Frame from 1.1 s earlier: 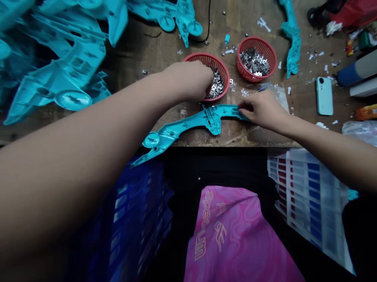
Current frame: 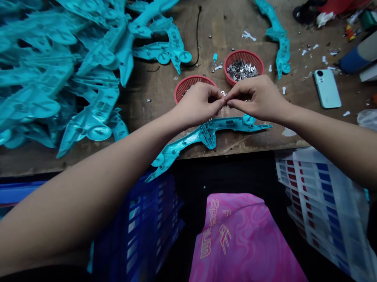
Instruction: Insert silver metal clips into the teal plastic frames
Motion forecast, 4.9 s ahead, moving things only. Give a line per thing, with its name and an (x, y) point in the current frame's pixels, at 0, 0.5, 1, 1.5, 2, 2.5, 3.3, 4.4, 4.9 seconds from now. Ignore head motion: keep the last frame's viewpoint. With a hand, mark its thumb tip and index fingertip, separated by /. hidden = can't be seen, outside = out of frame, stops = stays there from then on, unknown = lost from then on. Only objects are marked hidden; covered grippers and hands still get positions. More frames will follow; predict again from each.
small silver metal clip: (226, 100) (228, 93) (230, 92) (227, 100) (228, 124) hidden hidden hidden hidden
thin blue-handled tool: (254, 94) (254, 94) (254, 94) (254, 94) (254, 94) (248, 95) (239, 117) (238, 97) hidden
left hand: (227, 103)/(219, 110) (227, 101)/(226, 101) (208, 97)/(209, 98) (226, 112)/(222, 116) (220, 136)/(227, 130) (218, 136)/(227, 130) (221, 125)/(227, 112) (217, 129)/(226, 114) (218, 129)/(225, 118)
right hand: (225, 105)/(222, 104) (221, 93)/(226, 89) (223, 93)/(232, 90) (229, 109)/(220, 105) (230, 120)/(228, 125) (239, 104)/(239, 105) (244, 120)/(245, 121) (236, 111)/(234, 110) (247, 107)/(242, 108)

